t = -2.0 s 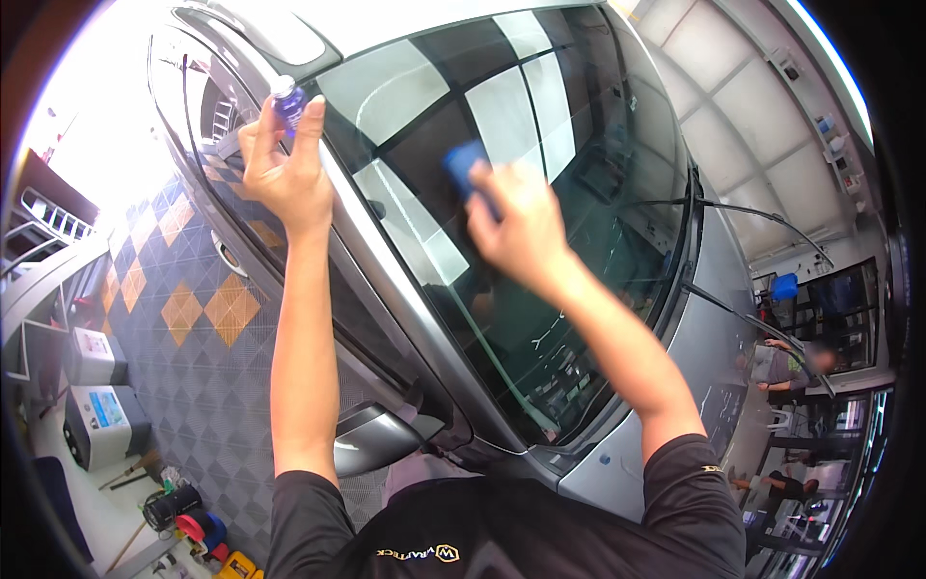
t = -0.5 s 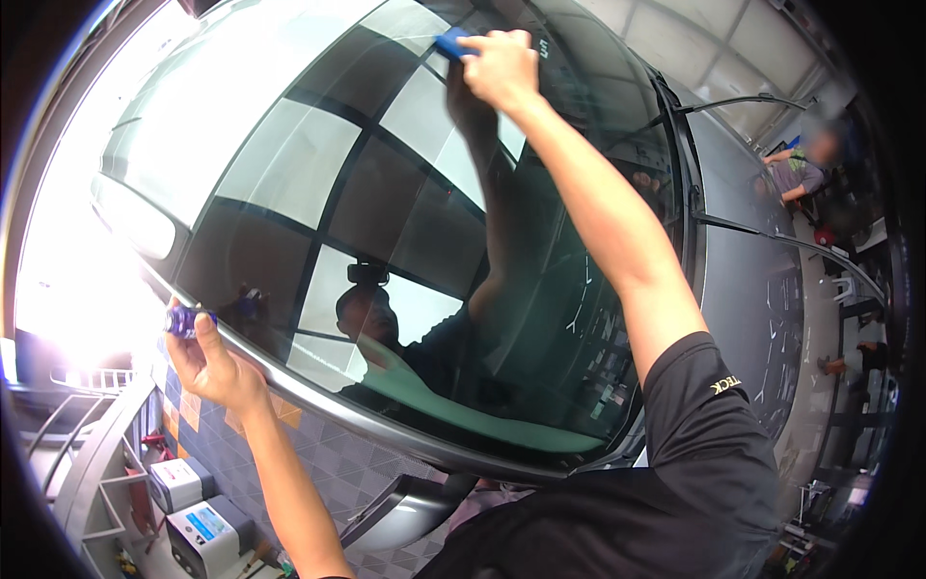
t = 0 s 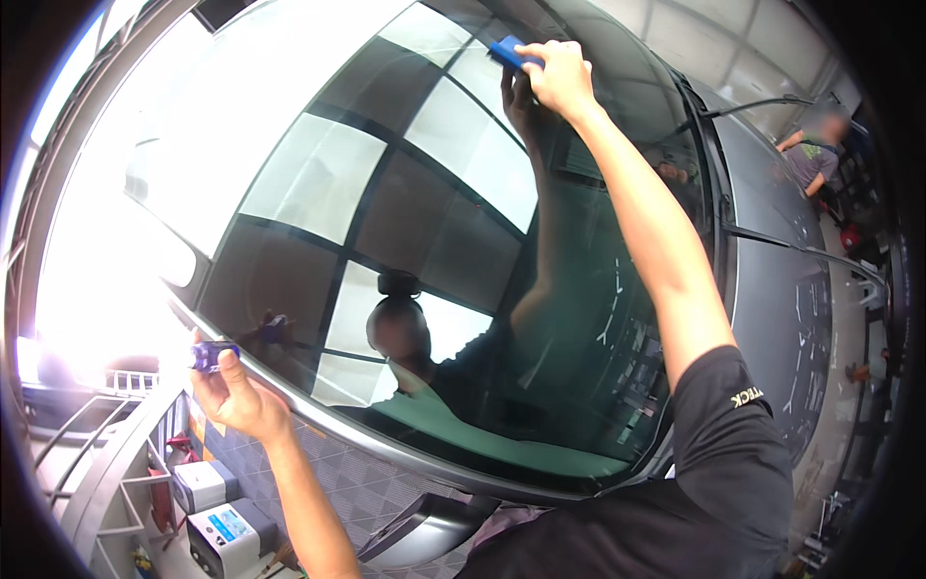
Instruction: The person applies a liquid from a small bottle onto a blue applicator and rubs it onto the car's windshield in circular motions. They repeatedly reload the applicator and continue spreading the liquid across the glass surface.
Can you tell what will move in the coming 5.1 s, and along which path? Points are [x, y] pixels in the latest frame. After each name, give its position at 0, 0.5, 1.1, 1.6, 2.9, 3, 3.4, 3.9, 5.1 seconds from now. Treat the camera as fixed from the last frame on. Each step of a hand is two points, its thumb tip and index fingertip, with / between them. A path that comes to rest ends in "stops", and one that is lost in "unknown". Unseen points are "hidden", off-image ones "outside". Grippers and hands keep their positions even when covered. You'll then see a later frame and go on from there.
small purple bottle: [211, 355] [210, 348] [199, 340] [203, 326] [205, 303] [205, 296] [203, 312] [197, 316] [186, 356]
blue applicator block: [514, 54] [523, 99] [543, 200] [562, 221] [517, 426] [560, 344] [551, 371] [598, 267] [562, 170]
left hand: [218, 352]/[194, 339] [222, 344]/[196, 327] [218, 332]/[194, 317] [218, 323]/[199, 309] [228, 301]/[205, 295] [225, 297]/[203, 293] [224, 306]/[208, 302] [218, 312]/[208, 305] [189, 353]/[182, 345]
right hand: [530, 68]/[522, 54] [547, 113]/[536, 95] [567, 216]/[555, 198] [565, 249]/[557, 225] [536, 438]/[523, 428] [560, 378]/[556, 360] [570, 389]/[558, 379] [602, 297]/[598, 278] [590, 177]/[579, 160]

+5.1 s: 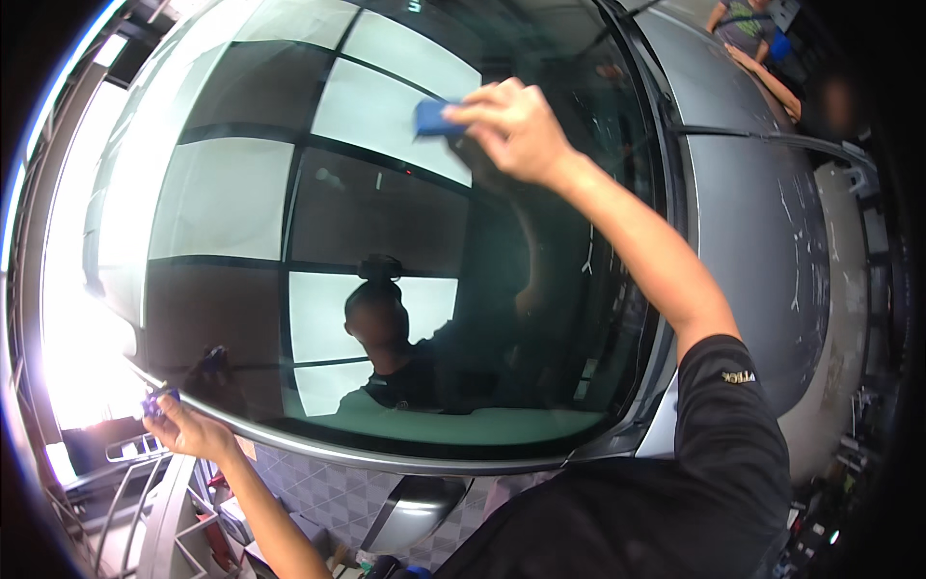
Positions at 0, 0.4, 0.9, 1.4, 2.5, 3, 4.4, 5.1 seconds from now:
small purple bottle: [158, 402] [158, 409] [154, 410] [157, 396] [150, 354] [154, 337] [327, 452] [372, 556]
blue applicator block: [440, 119] [469, 61] [555, 75] [587, 119] [546, 207] [527, 261] [608, 419] [446, 434]
left hand: [158, 400]/[154, 394] [157, 407]/[153, 402] [154, 411]/[150, 401] [157, 393]/[151, 385] [162, 355]/[155, 345] [162, 339]/[153, 333] [339, 451]/[316, 433] [384, 559]/[356, 538]
right hand: [475, 115]/[455, 102] [494, 66]/[484, 50] [568, 84]/[560, 68] [590, 129]/[586, 111] [553, 243]/[550, 226] [535, 292]/[529, 271] [600, 434]/[607, 412] [470, 443]/[448, 441]

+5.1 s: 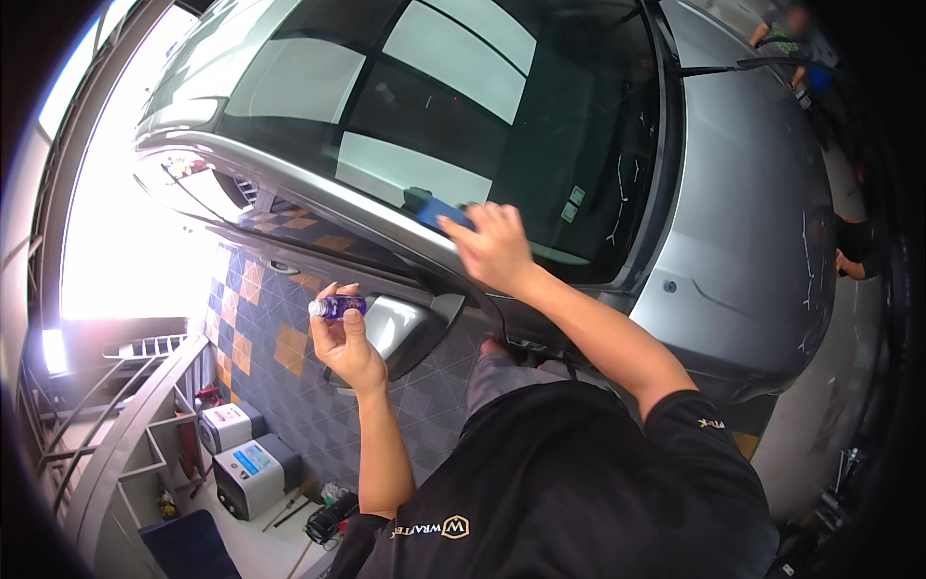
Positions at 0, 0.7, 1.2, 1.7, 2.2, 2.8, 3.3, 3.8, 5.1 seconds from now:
small purple bottle: [339, 307] [468, 272] [515, 283] [502, 265] [356, 192] [299, 162] [293, 176] [299, 180] [298, 204]
blue applicator block: [446, 219] [541, 273] [539, 271] [532, 269] [515, 202] [497, 213] [550, 126] [557, 63] outside
left hand: [349, 306]/[331, 284] [477, 282]/[470, 253] [497, 294]/[528, 267] [497, 278]/[501, 247] [379, 192]/[361, 192] [315, 147]/[307, 158] [309, 161]/[300, 170] [309, 168]/[302, 176] [303, 197]/[290, 202]
right hand: [465, 240]/[446, 222] [564, 273]/[541, 250] [561, 268]/[537, 249] [560, 266]/[529, 248] [514, 223]/[515, 194] [519, 225]/[502, 205] [559, 149]/[547, 127] [561, 80]/[552, 64] [565, 10]/outside

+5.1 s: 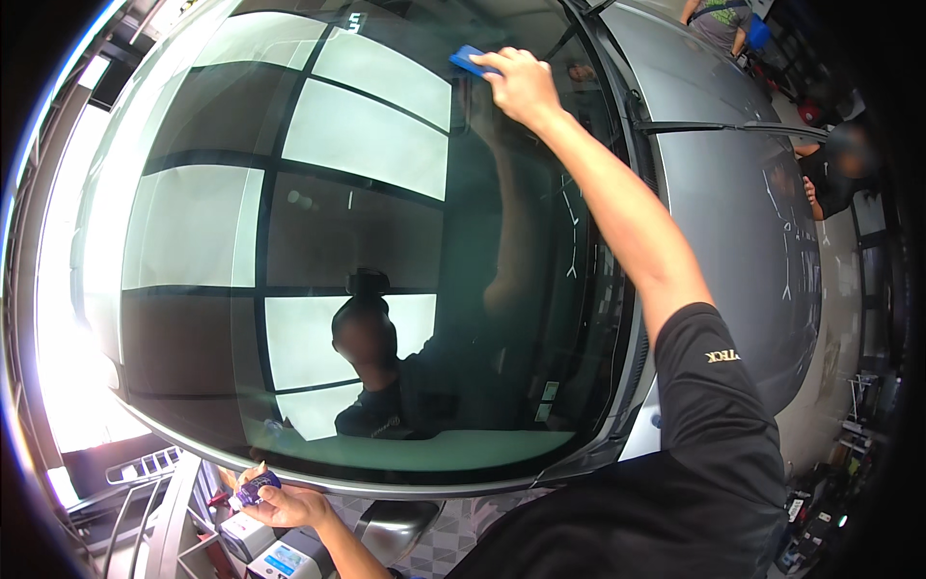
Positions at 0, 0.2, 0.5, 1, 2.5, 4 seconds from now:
small purple bottle: [256, 489] [261, 501] [258, 495] [255, 499] [250, 460] [240, 449]
blue applicator block: [475, 62] [431, 92] [481, 40] [504, 85] [541, 336] [542, 411]
left hand: [257, 488]/[246, 481] [263, 498]/[250, 489] [263, 498]/[250, 492] [259, 497]/[247, 487] [259, 453]/[249, 448] [252, 442]/[246, 443]
right hand: [485, 79]/[471, 65] [461, 93]/[442, 80] [489, 55]/[477, 41] [527, 101]/[515, 86] [553, 347]/[542, 333] [550, 431]/[537, 428]

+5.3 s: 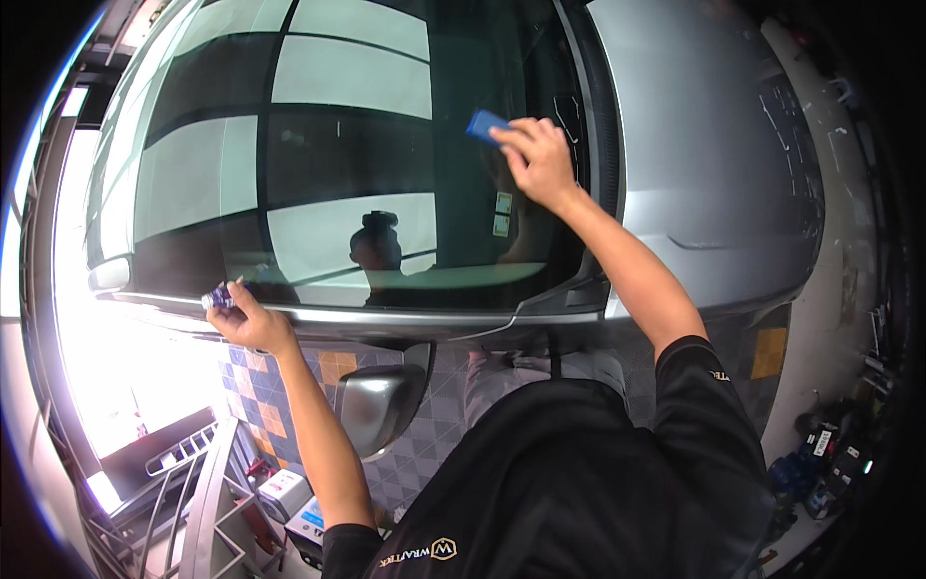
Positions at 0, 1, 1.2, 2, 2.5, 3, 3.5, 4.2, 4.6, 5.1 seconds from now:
small purple bottle: [220, 297] [233, 328] [231, 332] [237, 344] [234, 340] [235, 320] [237, 316] [231, 302] [226, 300] [217, 298]
blue applicator block: [491, 129] [479, 41] [520, 8] [539, 6] [545, 5] [525, 17] [508, 43] [559, 52] [575, 84] [535, 135]
left hand: [227, 286]/[225, 292] [230, 325]/[224, 318] [228, 328]/[223, 321] [227, 341]/[221, 332] [225, 328]/[221, 320] [233, 319]/[230, 312] [234, 311]/[228, 301] [233, 294]/[228, 287] [229, 292]/[224, 285] [223, 290]/[220, 285]
right hand: [510, 155]/[496, 140] [503, 49]/[489, 39] [528, 17]/[520, 7] [541, 12]/[544, 4] [548, 16]/[552, 9] [523, 32]/[526, 22] [516, 54]/[518, 44] [553, 63]/[559, 53] [566, 95]/[572, 86] [536, 158]/[545, 143]

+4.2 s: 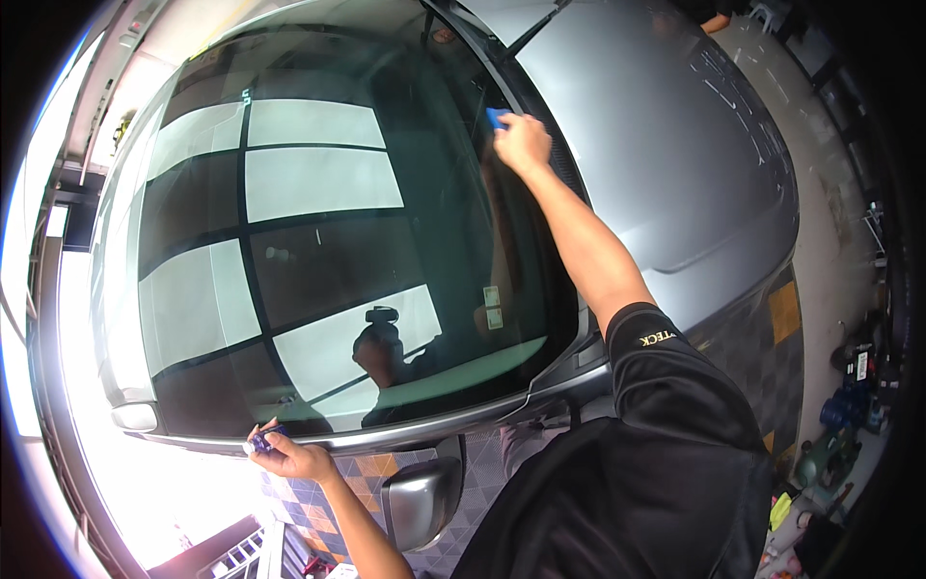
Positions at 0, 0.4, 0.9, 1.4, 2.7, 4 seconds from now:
small purple bottle: [263, 441] [258, 441] [250, 439] [249, 437] [260, 435] [242, 439]
blue applicator block: [499, 120] [523, 149] [500, 216] [530, 320] [562, 341] [534, 342]
left hand: [264, 435]/[257, 428] [259, 434]/[253, 427] [254, 432]/[248, 427] [252, 430]/[251, 426] [262, 430]/[255, 422] [240, 431]/[240, 425]
right hand: [497, 133]/[499, 120] [517, 163]/[521, 151] [508, 238]/[511, 221] [540, 328]/[541, 310] [574, 339]/[554, 333] [558, 335]/[525, 340]

